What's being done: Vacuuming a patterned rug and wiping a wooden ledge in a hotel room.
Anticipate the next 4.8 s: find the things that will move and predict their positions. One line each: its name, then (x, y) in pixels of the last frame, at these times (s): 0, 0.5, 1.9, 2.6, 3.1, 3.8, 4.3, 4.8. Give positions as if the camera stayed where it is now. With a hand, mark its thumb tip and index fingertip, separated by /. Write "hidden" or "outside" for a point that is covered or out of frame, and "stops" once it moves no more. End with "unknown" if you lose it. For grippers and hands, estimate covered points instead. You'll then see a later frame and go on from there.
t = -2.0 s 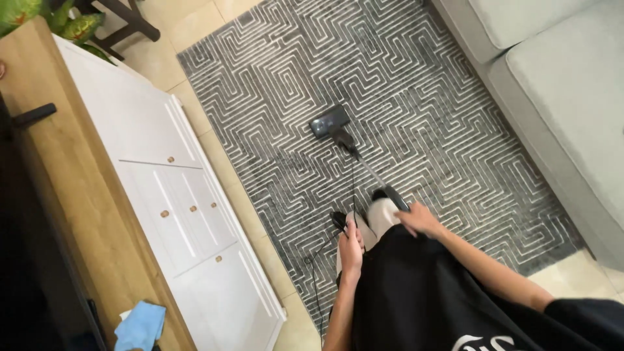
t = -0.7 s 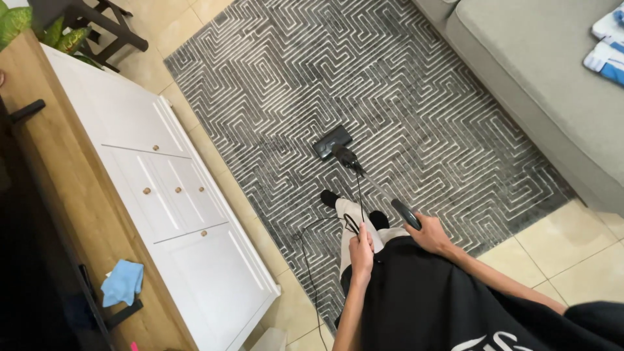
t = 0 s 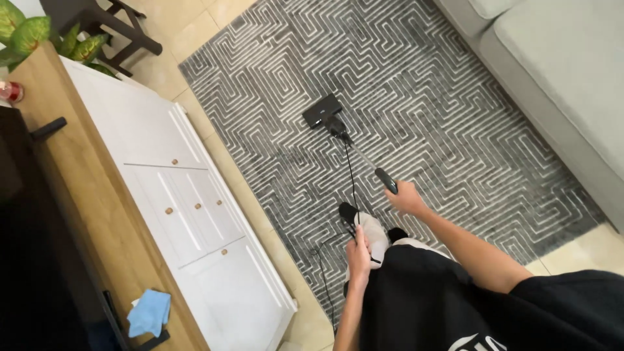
black stick vacuum cleaner: (340, 132) (340, 146) (420, 248) (395, 210) (361, 156) (383, 204) (424, 265) (430, 274)
black power cord: (355, 229) (352, 222) (442, 350) (414, 333) (387, 280) (408, 311) outside outside
left hand: (358, 229)/(363, 249) (355, 223)/(360, 245) (449, 350)/outside (419, 331)/outside (390, 276)/(400, 298) (413, 308)/(423, 329) outside outside
right hand: (385, 191)/(394, 193) (384, 215)/(394, 225) (489, 334)/(499, 342) (456, 286)/(464, 289) (415, 208)/(426, 211) (438, 267)/(453, 277) outside outside

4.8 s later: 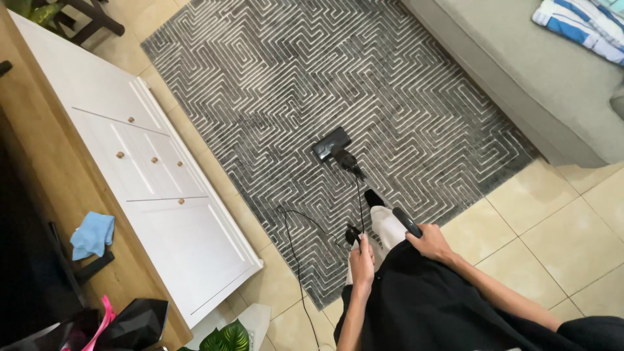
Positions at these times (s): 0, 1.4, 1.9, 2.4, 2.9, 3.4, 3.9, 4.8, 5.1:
black stick vacuum cleaner: (349, 163) (327, 136) (376, 197) (394, 220) (392, 207) (353, 167) (333, 142) (357, 181) (378, 211)
black power cord: (356, 237) (360, 216) (386, 284) (420, 304) (426, 308) (382, 281) (358, 257) (384, 276) (392, 315)
left hand: (362, 235)/(366, 257) (365, 214)/(373, 234) (392, 281)/(400, 305) (426, 302)/(436, 326) (432, 305)/(443, 330) (387, 276)/(398, 297) (371, 257)/(375, 272) (403, 290)/(397, 280) (413, 326)/(409, 321)
right hand: (409, 234)/(412, 236) (372, 195)/(384, 205) (434, 270)/(448, 283) (466, 301)/(480, 313) (464, 286)/(473, 288) (408, 232)/(416, 235) (379, 195)/(392, 197) (417, 246)/(431, 256) (448, 285)/(459, 296)

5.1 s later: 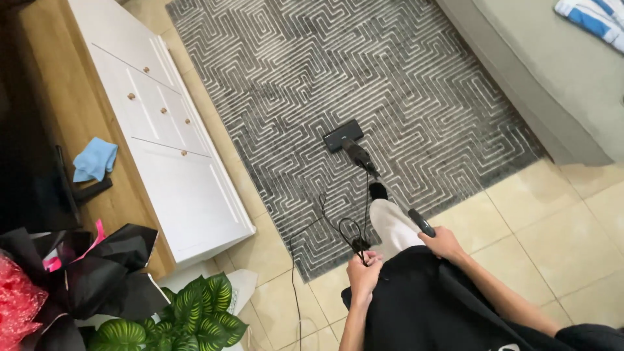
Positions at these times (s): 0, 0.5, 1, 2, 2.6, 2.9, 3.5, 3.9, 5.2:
black stick vacuum cleaner: (361, 158) (369, 177) (347, 128) (361, 150) (375, 210) (379, 218) (360, 168) (341, 121) (372, 233)
black power cord: (359, 248) (373, 264) (365, 239) (379, 251) (377, 322) (382, 326) (376, 283) (374, 242) (363, 343)
left hand: (377, 258)/(375, 255) (387, 270)/(389, 274) (373, 241)/(371, 245) (385, 254)/(384, 260) (384, 326)/(383, 333) (388, 329)/(386, 335) (384, 286)/(381, 292) (380, 246)/(381, 241) (373, 344)/outside
right hand: (419, 233)/(430, 245) (429, 255)/(438, 259) (386, 188)/(397, 196) (414, 218)/(426, 232) (440, 299)/(451, 311) (439, 310)/(449, 313) (412, 238)/(422, 246) (378, 170)/(388, 177) (426, 324)/(438, 342)

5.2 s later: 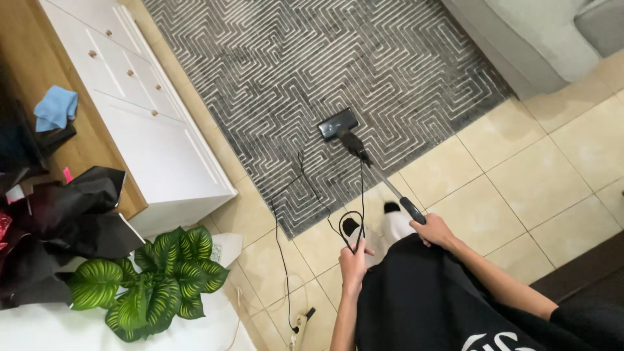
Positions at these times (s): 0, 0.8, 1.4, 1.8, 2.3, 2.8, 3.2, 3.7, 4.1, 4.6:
black stick vacuum cleaner: (355, 146) (381, 165) (351, 130) (336, 99) (345, 118) (378, 164) (399, 196) (402, 205) (376, 168) (343, 123)
black power cord: (353, 240) (398, 254) (374, 221) (353, 201) (350, 221) (393, 253) (412, 280) (398, 285) (377, 272) (367, 237)
left hand: (362, 239)/(370, 254) (405, 252)/(415, 269) (381, 220)/(391, 237) (358, 195)/(368, 211) (351, 214)/(363, 233) (399, 249)/(408, 271) (418, 279)/(427, 299) (404, 284)/(411, 304) (383, 271)/(391, 290) (371, 232)/(380, 248)
right hand: (411, 223)/(424, 237) (454, 247)/(462, 251) (412, 200)/(422, 206) (384, 159)/(394, 169) (397, 182)/(409, 193) (436, 233)/(450, 244) (470, 270)/(484, 282) (481, 284)/(491, 290) (441, 241)/(452, 248) (397, 183)/(407, 193)

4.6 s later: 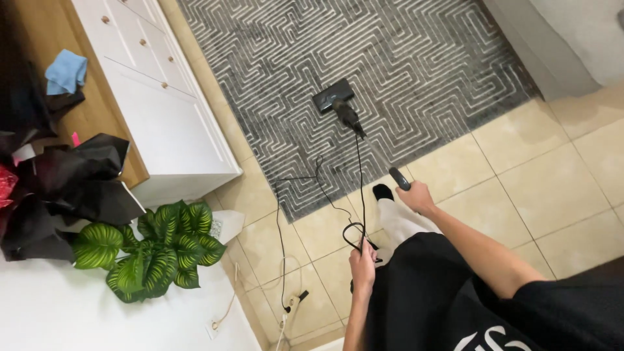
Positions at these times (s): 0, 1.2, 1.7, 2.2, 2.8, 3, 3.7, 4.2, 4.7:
black stick vacuum cleaner: (348, 117) (375, 172) (385, 225) (393, 239) (383, 225) (372, 200) (350, 110) (339, 46) (363, 85)
black power cord: (357, 242) (372, 266) (372, 304) (378, 320) (367, 307) (358, 296) (336, 253) (344, 183) (360, 195)
left hand: (362, 238)/(369, 255) (379, 263)/(386, 279) (378, 303)/(385, 320) (384, 318)/(391, 335) (373, 305)/(380, 322) (363, 293)/(370, 310) (341, 249)/(351, 266) (341, 171)/(350, 167) (366, 190)/(377, 212)
right hand: (398, 187)/(407, 200) (421, 248)/(435, 264) (441, 313)/(452, 329) (450, 331)/(461, 344) (441, 319)/(451, 325) (420, 285)/(428, 292) (366, 180)/(371, 188) (379, 104)/(393, 105) (419, 163)/(429, 170)

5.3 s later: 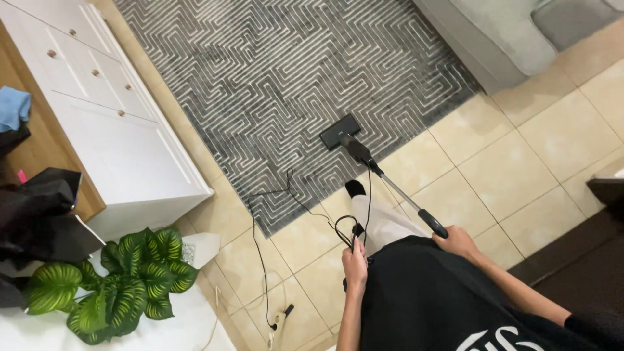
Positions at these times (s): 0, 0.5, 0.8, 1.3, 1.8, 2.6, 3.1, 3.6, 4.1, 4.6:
black stick vacuum cleaner: (359, 152) (368, 168) (350, 140) (313, 72) (302, 65) (349, 144) (372, 179) (379, 189) (364, 165) (346, 123)
black power cord: (349, 237) (354, 251) (347, 238) (333, 183) (339, 164) (348, 230) (362, 252) (366, 262) (363, 253) (360, 224)
left hand: (354, 235)/(361, 254) (358, 250)/(363, 272) (352, 236)/(357, 256) (336, 177)/(350, 194) (343, 159)/(361, 170) (351, 226)/(364, 241) (365, 250)/(382, 267) (370, 262)/(381, 279) (367, 252)/(378, 269) (363, 224)/(378, 242)
right hand: (434, 235)/(443, 239) (442, 251)/(446, 248) (413, 211)/(422, 214) (366, 122)/(376, 125) (345, 123)/(354, 130) (419, 216)/(434, 227) (447, 256)/(460, 264) (452, 268)/(463, 275) (422, 240)/(433, 245) (399, 194)/(413, 204)

